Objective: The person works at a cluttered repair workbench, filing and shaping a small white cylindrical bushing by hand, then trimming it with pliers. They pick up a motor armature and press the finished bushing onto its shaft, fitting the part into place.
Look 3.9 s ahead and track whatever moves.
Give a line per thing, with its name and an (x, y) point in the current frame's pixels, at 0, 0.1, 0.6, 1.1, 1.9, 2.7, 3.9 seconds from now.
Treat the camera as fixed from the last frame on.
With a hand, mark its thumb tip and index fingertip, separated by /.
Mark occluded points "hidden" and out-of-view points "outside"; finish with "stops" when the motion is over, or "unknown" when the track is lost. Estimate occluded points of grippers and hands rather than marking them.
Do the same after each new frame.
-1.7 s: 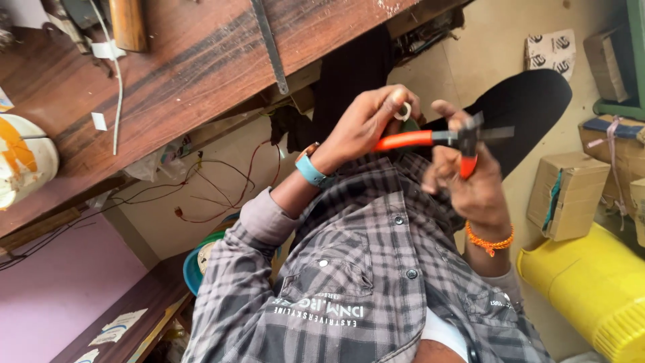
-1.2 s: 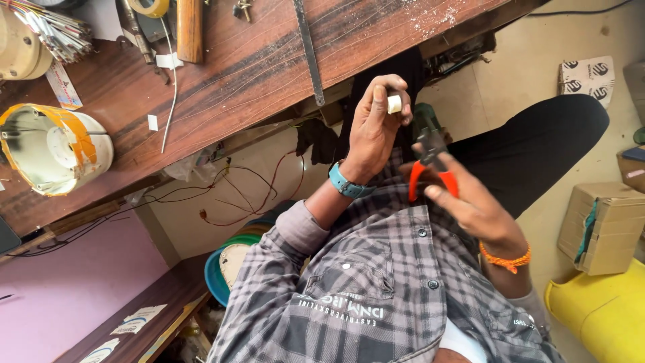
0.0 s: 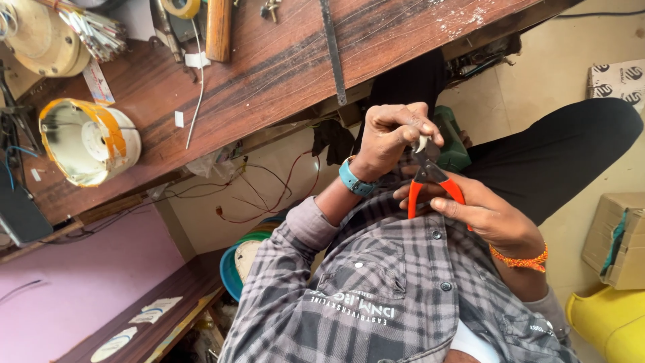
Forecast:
orange-handled cutting pliers: (429, 177) (427, 179) (426, 182) (428, 175) (431, 172) (431, 170) outside
small white bushing: (419, 143) (416, 146) (412, 149) (413, 140) (420, 137) (411, 136) (351, 55)
left hand: (415, 133)/(428, 132) (409, 136)/(428, 133) (401, 140)/(419, 136) (407, 126)/(420, 127) (415, 124)/(429, 128) (411, 129)/(423, 131) (342, 58)/(348, 38)
right hand: (435, 202)/(409, 176) (433, 204)/(407, 184) (446, 195)/(394, 179) (442, 182)/(405, 186) (448, 181)/(415, 181) (444, 176)/(426, 194) outside

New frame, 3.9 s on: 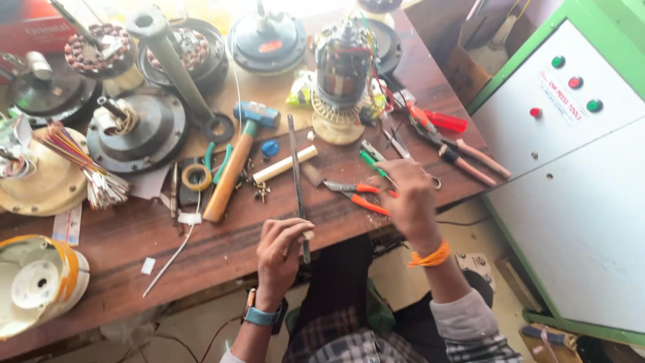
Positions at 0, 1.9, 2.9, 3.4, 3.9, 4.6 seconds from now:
small white bushing: (307, 235) (253, 215) (334, 262) (387, 224) (341, 145) (401, 153)
copper-wound motor armature on a spool stand: (104, 55) (441, 173) (323, 188) stops
left hand: (301, 236)/(307, 225) (251, 215)/(247, 207) (329, 261)/(327, 254) (361, 233)/(350, 218) (315, 256)/(315, 250) (341, 160)/(339, 154)
right hand: (372, 182)/(377, 166) (491, 181)/(473, 165) (372, 260)/(366, 231) (377, 228)/(385, 208) (338, 158)/(337, 136) (409, 157)/(398, 142)

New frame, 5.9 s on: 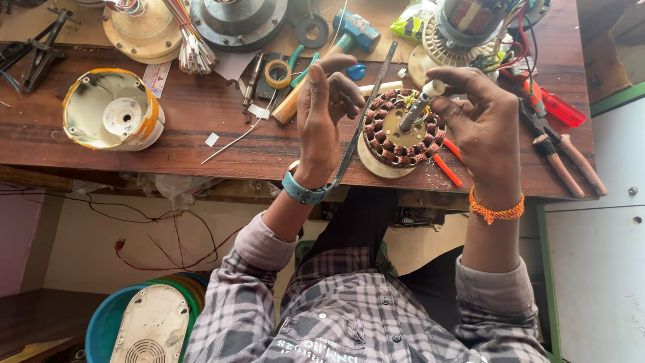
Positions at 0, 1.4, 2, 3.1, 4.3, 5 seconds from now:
copper-wound motor armature on a spool stand: (403, 128) (375, 130) (386, 129) (414, 147) (399, 147) (410, 144)
left hand: (313, 72)/(353, 67) (362, 127)/(367, 83) (382, 111)/(378, 105) (404, 138)/(415, 117) (389, 150)/(396, 138) (371, 143)/(379, 124)
right hand: (428, 101)/(431, 74) (442, 252)/(437, 246) (464, 267)/(459, 262) (481, 260)/(475, 256) (462, 258)/(458, 254) (471, 279)/(466, 274)

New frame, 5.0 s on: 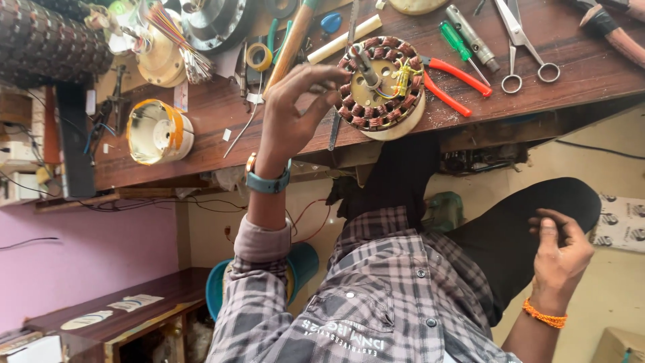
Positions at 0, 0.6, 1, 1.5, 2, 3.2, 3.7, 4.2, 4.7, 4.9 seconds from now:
left hand: (339, 94)/(341, 71) (329, 102)/(330, 93) (334, 104)/(334, 93) (341, 89)/(346, 81) (325, 87)/(324, 75) (237, 69)/(222, 49) (294, 110)/(295, 100) (422, 183)/(441, 133) (377, 86)/(367, 49) (382, 91)/(366, 43)
right hand: (546, 220)/(539, 214) (524, 200)/(519, 193) (488, 195)/(481, 189) (517, 188)/(512, 182) (481, 192)/(474, 186) (491, 199)/(487, 192) (461, 215)/(451, 206) (435, 176)/(437, 166) (420, 46)/(427, 30) (405, 59)/(408, 41)

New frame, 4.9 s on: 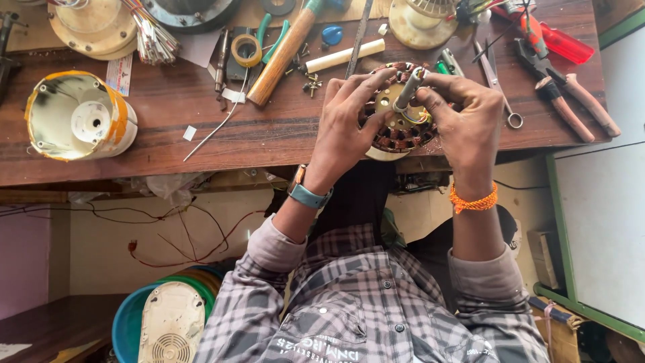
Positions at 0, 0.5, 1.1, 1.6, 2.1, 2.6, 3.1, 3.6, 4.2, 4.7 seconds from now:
copper-wound motor armature on a spool stand: (400, 108) (399, 109) (401, 110) (402, 110) (409, 106) (415, 101) (410, 108) (410, 112) (402, 109) (380, 115)
left hand: (390, 115)/(393, 67) (396, 122)/(400, 71) (402, 118)/(398, 60) (402, 118)/(377, 42) (414, 109)/(365, 38) (422, 109)/(382, 29) (396, 126)/(401, 75) (398, 131)/(380, 58) (401, 111)/(398, 70) (393, 118)/(387, 96)
right hand: (420, 90)/(423, 74) (416, 105)/(423, 80) (421, 103)/(422, 79) (416, 106)/(419, 82) (425, 103)/(419, 87) (422, 100)/(413, 77) (424, 108)/(417, 85) (419, 117)/(413, 89) (439, 112)/(443, 100) (503, 161)/(488, 166)

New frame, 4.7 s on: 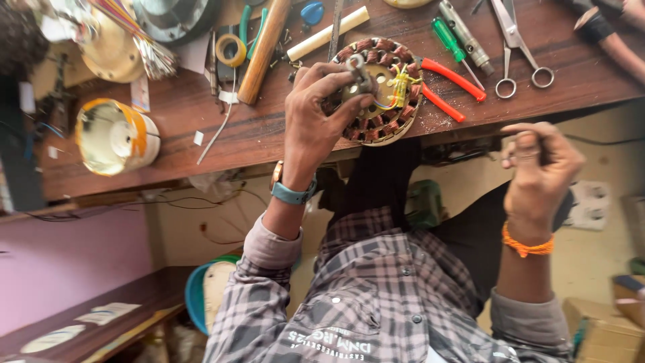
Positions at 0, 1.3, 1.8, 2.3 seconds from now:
copper-wound motor armature on a spool stand: (375, 90) (425, 68) stops
left hand: (372, 98)/(362, 74) (340, 96)/(309, 70) unknown

